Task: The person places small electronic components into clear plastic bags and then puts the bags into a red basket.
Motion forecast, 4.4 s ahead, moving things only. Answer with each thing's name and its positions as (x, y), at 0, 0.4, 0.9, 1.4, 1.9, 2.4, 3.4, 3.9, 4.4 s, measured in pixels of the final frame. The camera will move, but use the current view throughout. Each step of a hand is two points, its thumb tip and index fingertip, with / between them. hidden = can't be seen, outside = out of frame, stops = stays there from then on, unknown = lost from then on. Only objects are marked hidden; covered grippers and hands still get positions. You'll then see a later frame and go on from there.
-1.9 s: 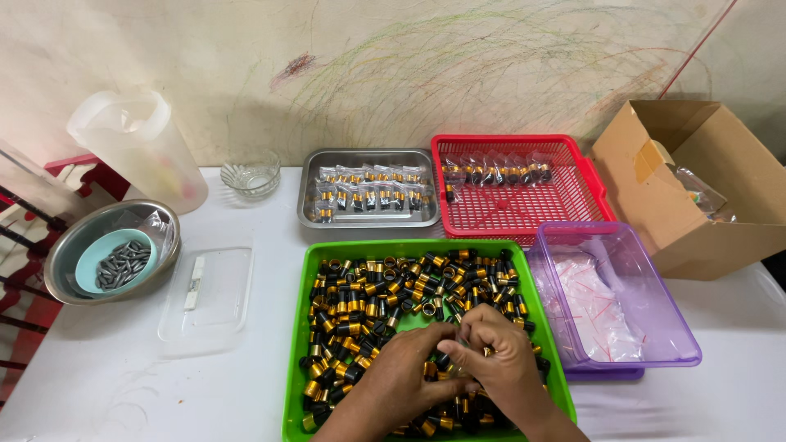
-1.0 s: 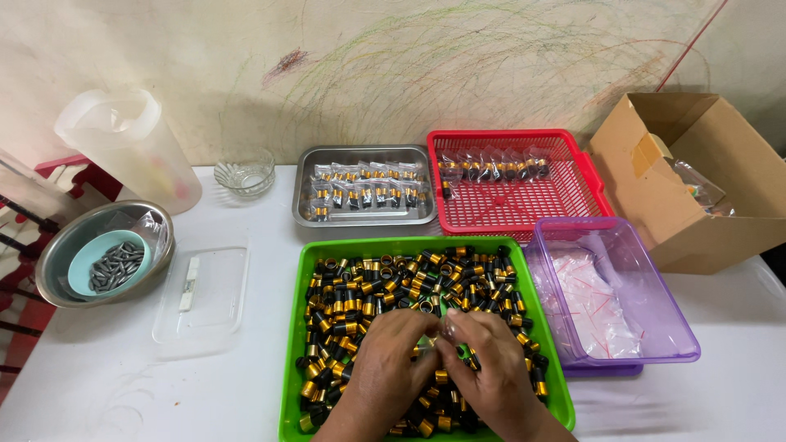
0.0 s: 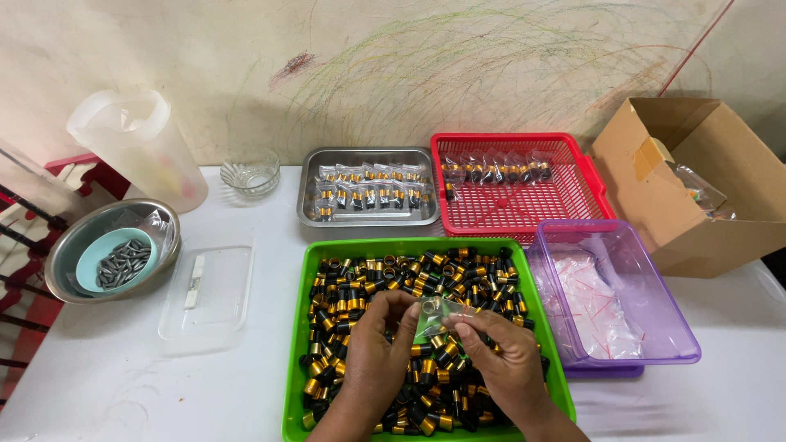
small clear plastic bag: (440, 317) (443, 333) (431, 343) (431, 338) (423, 321) stops
left hand: (417, 310)/(418, 308) (449, 347)/(451, 306) (440, 344)/(439, 314) (449, 346)/(440, 311) (443, 331)/(424, 302) (446, 332)/(426, 304) (442, 332)/(426, 305) (445, 332)/(429, 306) (450, 334)/(432, 307)
right hand: (460, 329)/(447, 318) (443, 336)/(435, 333) (439, 345)/(426, 338) (447, 338)/(433, 338) (487, 310)/(477, 299) (451, 337)/(462, 313) (449, 339)/(462, 347) (446, 339)/(454, 309) (446, 337)/(456, 319)

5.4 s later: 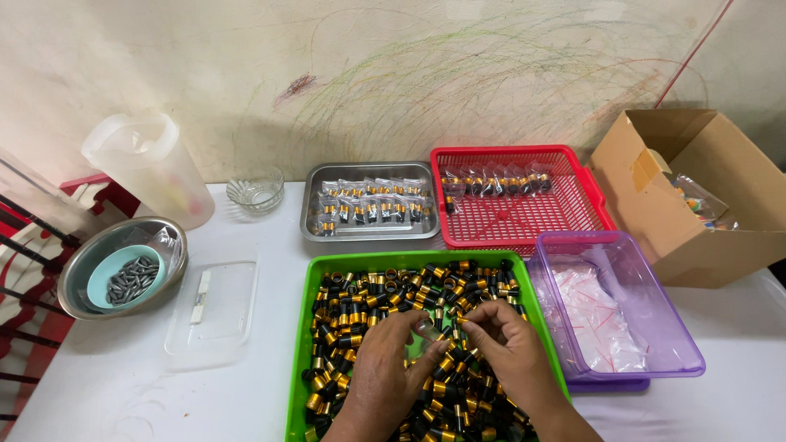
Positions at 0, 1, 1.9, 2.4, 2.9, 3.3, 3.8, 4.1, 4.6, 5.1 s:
small clear plastic bag: (425, 334) (429, 336) (432, 347) (431, 352) (433, 356) (439, 347) (450, 332) (442, 329) (448, 334) (445, 337)
slim black and gold component: (463, 322) (468, 321) (442, 339) (438, 346) (435, 352) (432, 357) (439, 340) (438, 335) (442, 344) (444, 344)
left hand: (444, 344)/(428, 320) (449, 348)/(431, 321) (450, 357)/(440, 330) (443, 360)/(441, 333) (447, 364)/(448, 336) (457, 364)/(450, 331) (448, 349)/(448, 334) (446, 348)/(446, 326) (438, 338)/(438, 338) (429, 334)/(430, 335)
right hand: (465, 327)/(466, 325) (471, 330)/(472, 321) (449, 350)/(445, 344) (441, 356)/(439, 355) (439, 362)/(439, 366) (454, 350)/(436, 355) (468, 341)/(449, 340) (467, 341)/(449, 335) (467, 341)/(449, 338) (479, 328)/(452, 335)

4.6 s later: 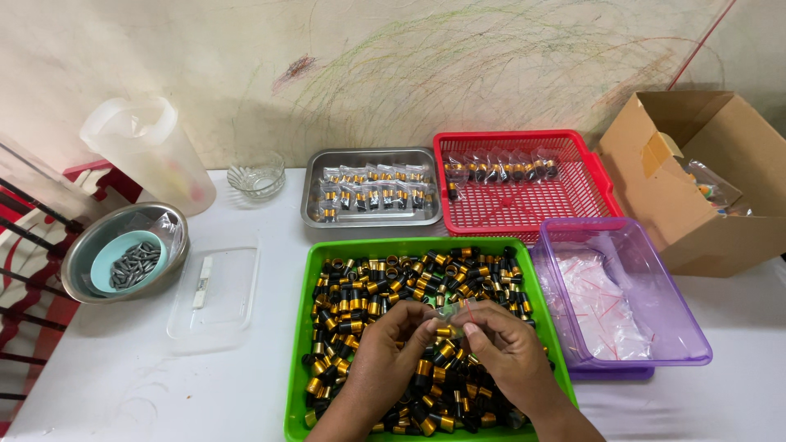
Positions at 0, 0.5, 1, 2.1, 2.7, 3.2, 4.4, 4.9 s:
small clear plastic bag: (448, 320) (445, 323) (430, 334) (442, 335) (433, 330) (435, 328) (437, 353) (434, 352)
left hand: (438, 324)/(438, 324) (429, 320)/(430, 321) (440, 336)/(435, 314) (444, 331)/(451, 317) (417, 314)/(424, 321) (417, 313)/(426, 321) (454, 353)/(448, 327) (455, 354)/(448, 326)
right hand: (467, 328)/(450, 324) (479, 315)/(452, 322) (442, 338)/(430, 339) (425, 363)/(438, 300) (459, 330)/(447, 327) (463, 335)/(465, 317) (446, 354)/(443, 300) (449, 353)/(446, 309)

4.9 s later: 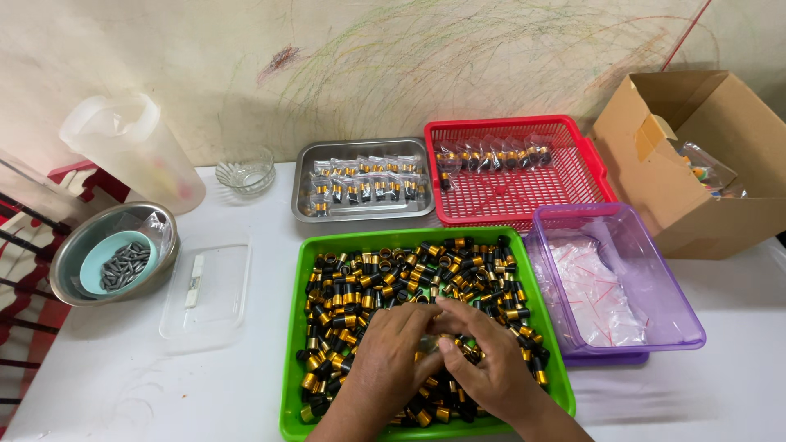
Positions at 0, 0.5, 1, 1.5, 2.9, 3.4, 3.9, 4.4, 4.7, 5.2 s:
small clear plastic bag: (427, 344) (429, 348) hidden hidden (322, 288) (298, 287) stops
left hand: (448, 345)/(440, 317) (444, 342)/(437, 323) (447, 345)/(439, 328) (446, 345)/(433, 333) (295, 270)/(332, 254) (267, 269)/(306, 253) (248, 273)/(288, 254) (252, 274)/(294, 255) stops
right hand: (442, 344)/(437, 300) (439, 346)/(425, 301) (439, 350)/(421, 303) (434, 352)/(424, 299) (469, 316)/(464, 286) (438, 330)/(436, 303) (478, 302)/(470, 282) (470, 307)/(463, 286) (497, 300)/(488, 279) (539, 289)/(534, 265)

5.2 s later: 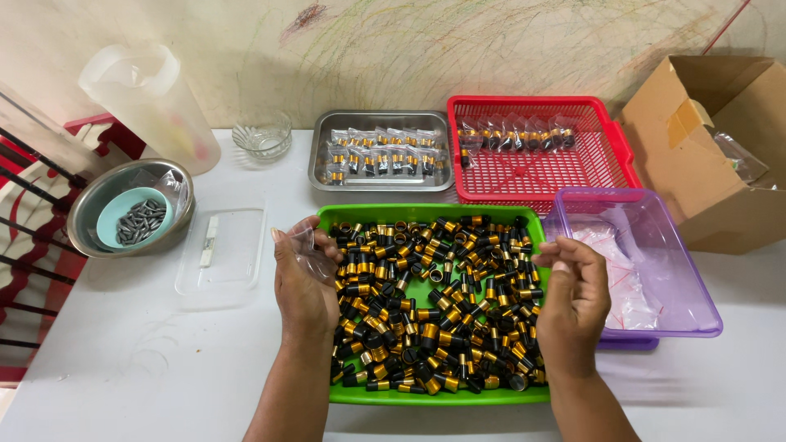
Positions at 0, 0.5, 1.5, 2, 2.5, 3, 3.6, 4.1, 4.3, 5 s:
small clear plastic bag: (309, 252) (312, 253) (319, 251) (388, 270) (426, 290) (437, 292) (444, 295) (452, 299) (450, 299) (459, 292)
black and gold component: hidden hidden hidden hidden (481, 291) (481, 285) (474, 295) (454, 299) stops
left hand: (272, 235)/(315, 221) (275, 236)/(317, 222) (287, 236)/(328, 224) (399, 275)/(395, 251) (445, 302)/(430, 267) (459, 312)/(440, 269) (463, 317)/(445, 272) (465, 317)/(450, 281) (462, 314)/(449, 281) (453, 305)/(445, 267)
right hand: (559, 268)/(556, 244) (591, 278)/(560, 249) (426, 344)/(414, 326) (428, 338)/(417, 318) (467, 299)/(469, 272) (486, 298)/(484, 280) (483, 299)/(496, 287) (466, 310)/(471, 302) (461, 312)/(458, 306) (479, 294)/(465, 298)

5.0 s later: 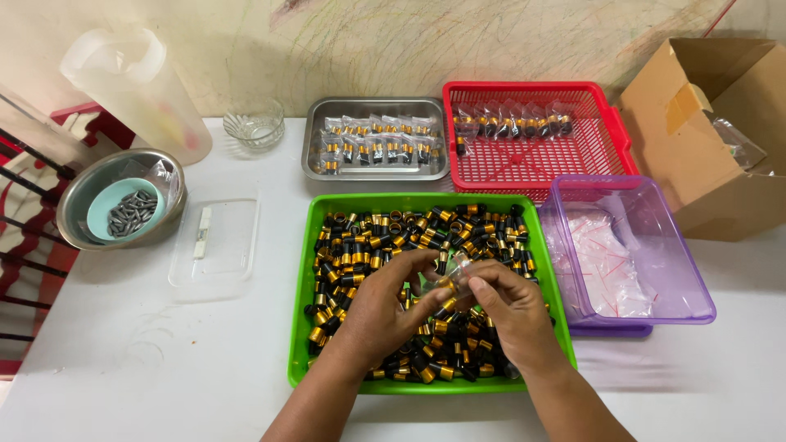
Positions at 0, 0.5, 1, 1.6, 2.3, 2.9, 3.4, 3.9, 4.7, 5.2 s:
small clear plastic bag: (453, 280) (444, 287) (480, 257) (442, 296) (441, 291) (441, 294) (435, 296) (432, 295) (433, 297) (441, 295)
black and gold component: (446, 290) (439, 294) (475, 264) (438, 310) (446, 305) (447, 308) (442, 309) (442, 310) (442, 311) (439, 297)
left hand: (447, 293)/(439, 255) (430, 274)/(433, 267) (350, 240)/(364, 230) (442, 287)/(441, 282) (432, 277)/(427, 286) (448, 294)/(439, 280) (449, 292)/(444, 289) (448, 293)/(441, 294) (449, 294)/(443, 296) (441, 286)/(436, 292)
right hand: (473, 283)/(459, 286) (462, 287)/(456, 291) (508, 264)/(498, 262) (449, 305)/(428, 304) (455, 293)/(456, 271) (459, 290)/(456, 290) (451, 296)/(440, 291) (448, 299)/(442, 297) (448, 299)/(445, 301) (456, 294)/(456, 300)

